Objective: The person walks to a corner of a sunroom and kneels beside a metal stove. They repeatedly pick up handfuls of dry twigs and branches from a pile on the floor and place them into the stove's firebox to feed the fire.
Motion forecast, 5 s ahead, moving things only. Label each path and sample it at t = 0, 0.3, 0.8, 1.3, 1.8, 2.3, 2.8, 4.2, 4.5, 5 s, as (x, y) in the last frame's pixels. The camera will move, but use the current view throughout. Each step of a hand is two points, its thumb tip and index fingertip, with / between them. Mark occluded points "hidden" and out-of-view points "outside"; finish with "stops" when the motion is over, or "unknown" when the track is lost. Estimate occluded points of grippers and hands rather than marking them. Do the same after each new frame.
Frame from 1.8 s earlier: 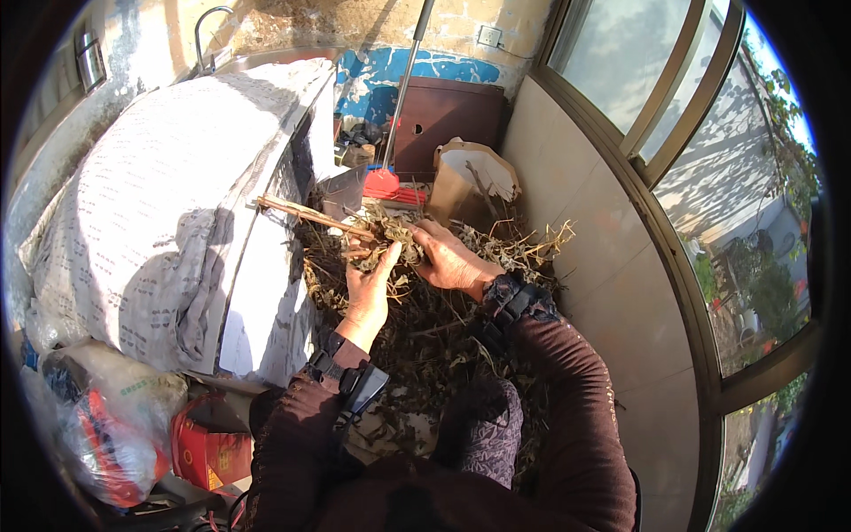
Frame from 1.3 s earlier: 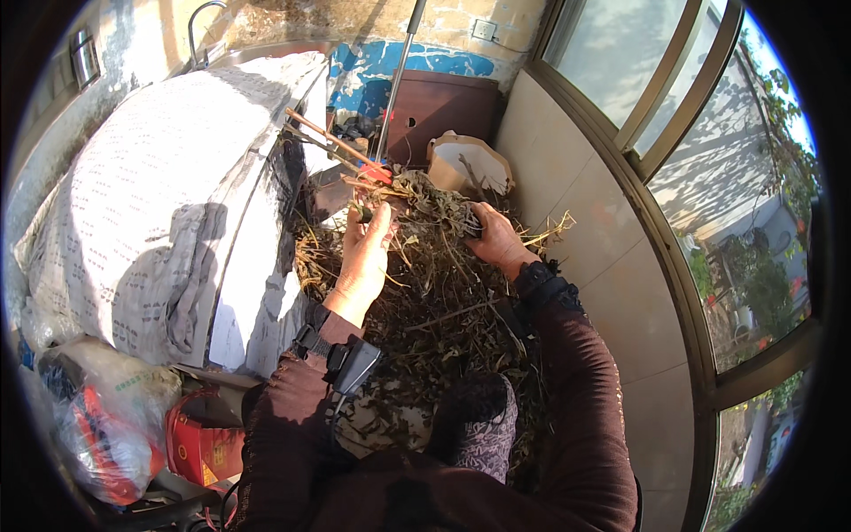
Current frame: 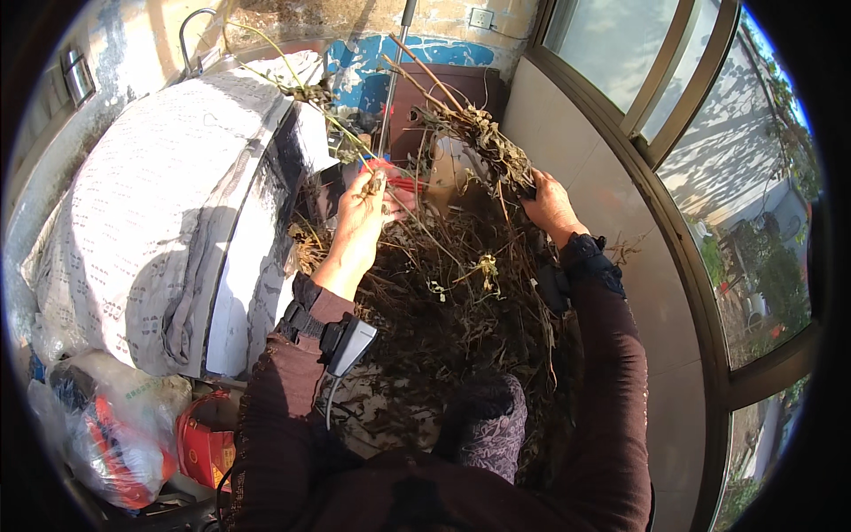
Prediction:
bundle of dry leafy twigs: (503, 157) (475, 212) (444, 224) (419, 237) (392, 233) (348, 232) (358, 228) stops
thin green leafy stalk: (366, 153) (367, 244) (345, 296) (330, 294) (324, 289) (319, 284) (322, 289) (318, 272) (328, 268) (317, 264)
left hand: (379, 181)/(393, 181) (359, 287)/(363, 297) (350, 323)/(353, 327) (338, 316)/(346, 315) (333, 315)/(333, 310) (331, 320)/(327, 311) (332, 318)/(329, 309) (332, 299)/(327, 289) (330, 291)/(325, 287) (318, 299)/(317, 296)
right hand: (526, 202)/(530, 171) (495, 231)/(490, 203) (424, 228)/(426, 213) (400, 245)/(396, 230) (357, 238)/(356, 225) (309, 245)/(305, 217) (361, 257)/(376, 213) (344, 298)/(355, 302) (373, 273)/(366, 266) (324, 255)/(321, 239)

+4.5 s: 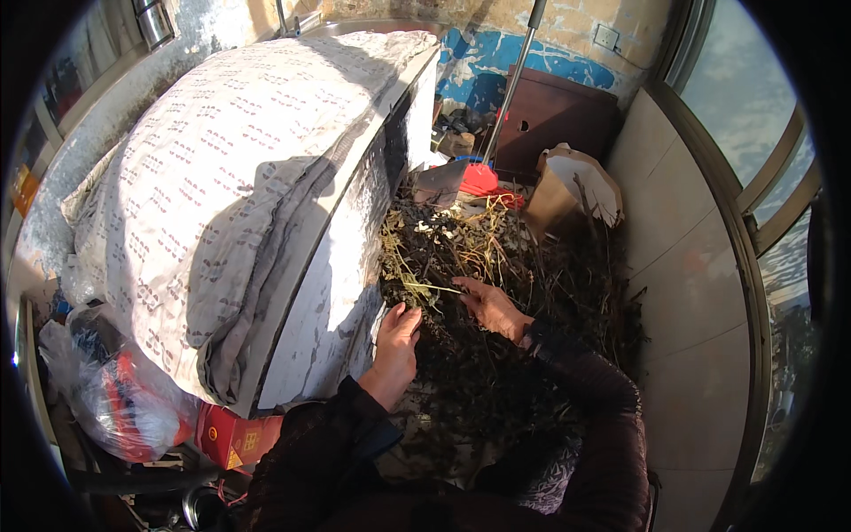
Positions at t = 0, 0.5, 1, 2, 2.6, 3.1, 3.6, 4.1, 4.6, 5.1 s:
thin green leafy stalk: (415, 283) (401, 271) (405, 273) (408, 282) (408, 282) (408, 282) hidden hidden hidden hidden
bunch of thin dry stalks: hidden hidden hidden (621, 336) (613, 329) (685, 282) (519, 318) (490, 313) (487, 311) (533, 306)
left hand: (415, 313)/(407, 304) (400, 322)/(397, 314) (396, 326)/(397, 318) (397, 330)/(405, 331) (427, 331)/(434, 333) (429, 326)/(439, 322) (490, 326)/(471, 299) (502, 324)/(482, 304) (499, 316)/(470, 312) (499, 326)/(481, 322)
right hand: (464, 300)/(457, 290) (411, 263)/(411, 243) (415, 265)/(402, 250) (614, 350)/(630, 342) (596, 364)/(613, 349) (674, 328)/(695, 306) (576, 373)/(581, 332) (562, 386)/(544, 351) (539, 386)/(550, 340) (588, 359)/(595, 332)

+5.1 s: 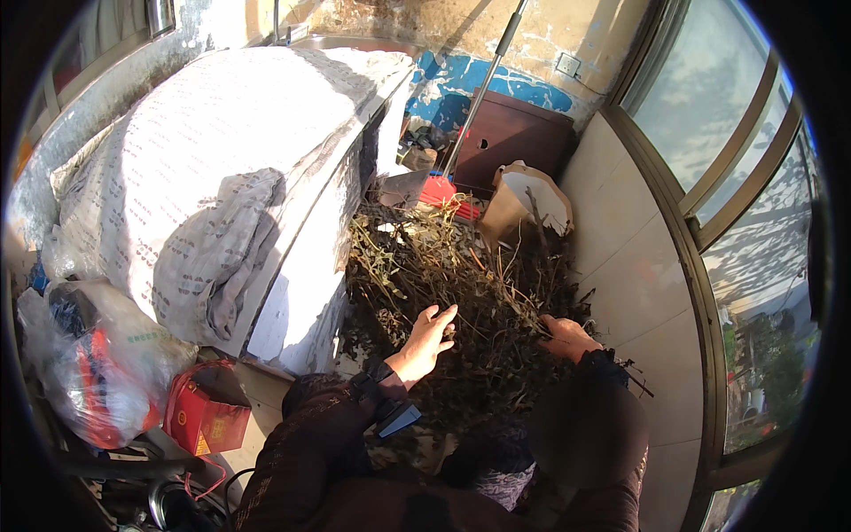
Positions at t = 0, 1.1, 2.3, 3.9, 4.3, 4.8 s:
bunch of thin dry stalks: (485, 299) (419, 257) (433, 277) stops
left hand: (454, 308)/(438, 310) (378, 325)/(388, 318) (379, 321)/(389, 322) (407, 326)/(411, 328) stops
right hand: (539, 344)/(544, 321) (419, 268)/(422, 251) (479, 272)/(475, 249) (543, 361)/(568, 360) (545, 361)/(563, 354) (567, 357)/(579, 347)

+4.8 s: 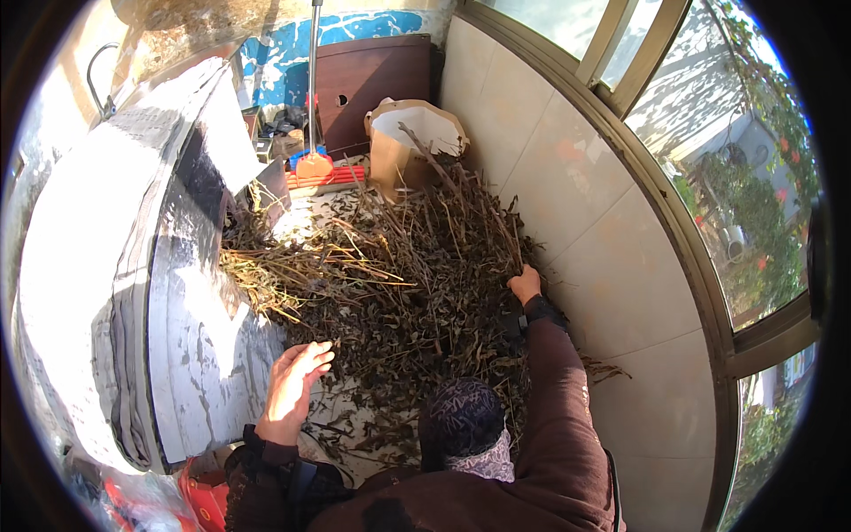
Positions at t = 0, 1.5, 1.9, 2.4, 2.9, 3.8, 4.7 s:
bundle of long dry branches: (519, 266) (674, 195) (678, 167) (657, 64) (415, 92) (356, 309) (342, 282)
left hand: (311, 347)/(317, 346) (284, 351)/(296, 344) (287, 350)/(297, 343) (300, 344)/(306, 341) (300, 334)/(313, 327) (308, 304)/(328, 301) (307, 302)/(316, 294)
right hand: (516, 280)/(525, 264) (666, 194)/(665, 196) (673, 167)/(675, 165) (652, 55)/(651, 54) (443, 109)/(443, 94) (444, 302)/(416, 279) (428, 293)/(405, 264)

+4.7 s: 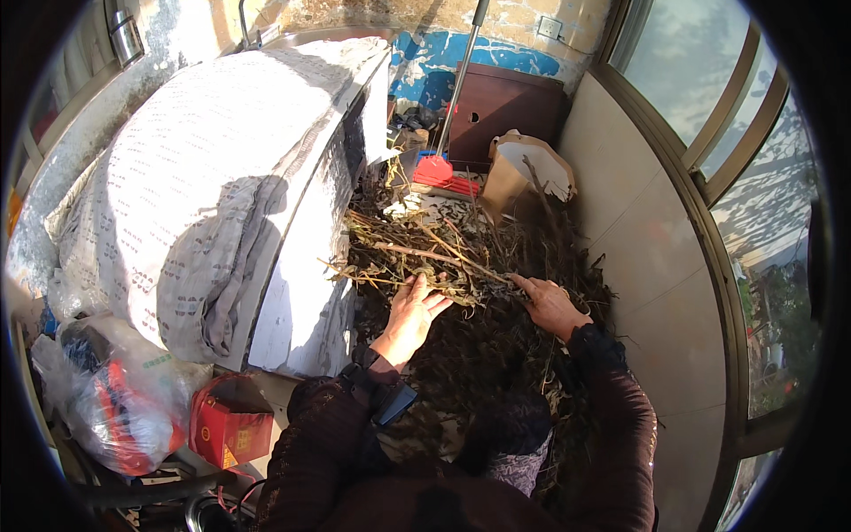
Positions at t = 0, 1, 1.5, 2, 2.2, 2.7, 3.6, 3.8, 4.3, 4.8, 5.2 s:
bundle of long dry branches: (459, 270) (469, 234) (417, 236) (380, 229) (369, 237) (389, 249) stops
left hand: (420, 276)/(427, 273) (420, 288)/(414, 279) (406, 323)/(421, 316) (407, 330)/(422, 326) (410, 322)/(425, 318) (417, 329)/(422, 329) (417, 313)/(420, 316) (417, 318)/(419, 314) (402, 311)/(406, 320) (412, 330)/(415, 325) (408, 331)/(410, 326)
right hand: (522, 305)/(513, 274) (510, 268)/(503, 247) (443, 249)/(432, 235) (380, 224)/(370, 216) (363, 235)/(360, 218) (448, 220)/(450, 212) (468, 315)/(473, 304) (466, 323)/(469, 309) (449, 337)/(451, 323) (488, 319)/(489, 309) (436, 294)/(445, 254)

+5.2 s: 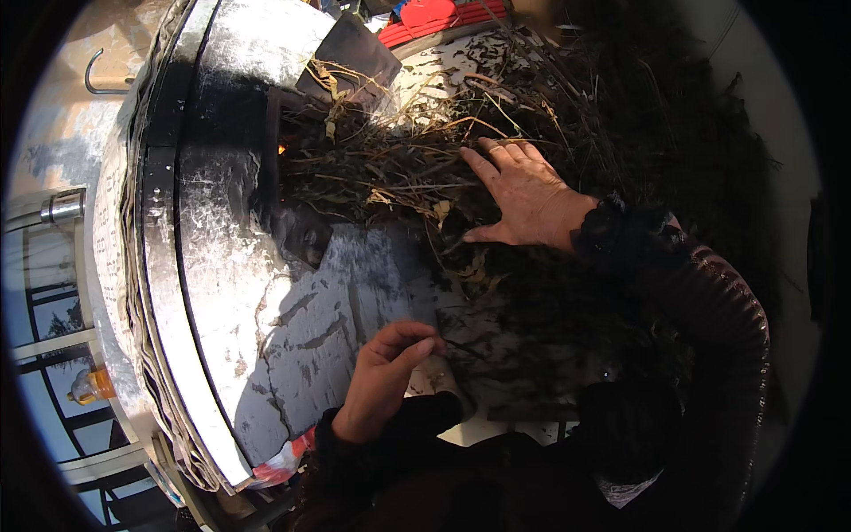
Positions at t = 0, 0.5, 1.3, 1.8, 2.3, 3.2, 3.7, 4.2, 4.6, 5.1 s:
bundle of long dry branches: (379, 170) (376, 174) (353, 164) (350, 166) (351, 170) (369, 200) stops
left hand: (425, 346)/(431, 330) (413, 343)/(421, 328) (410, 335)/(420, 323) (415, 326)/(426, 316) (418, 317)/(428, 308) (401, 358)/(422, 343) (390, 389)/(414, 373) (421, 385)/(434, 368) (417, 364)/(438, 385) (420, 361)/(434, 346)
right hand: (479, 230)/(473, 150) (488, 193)/(447, 156) (431, 179)/(395, 141) (460, 170)/(422, 147) (441, 169)/(404, 145) (441, 359)/(430, 333) (499, 350)/(503, 317) (505, 338)/(510, 299) (498, 334)/(502, 296) (496, 329)/(501, 294)

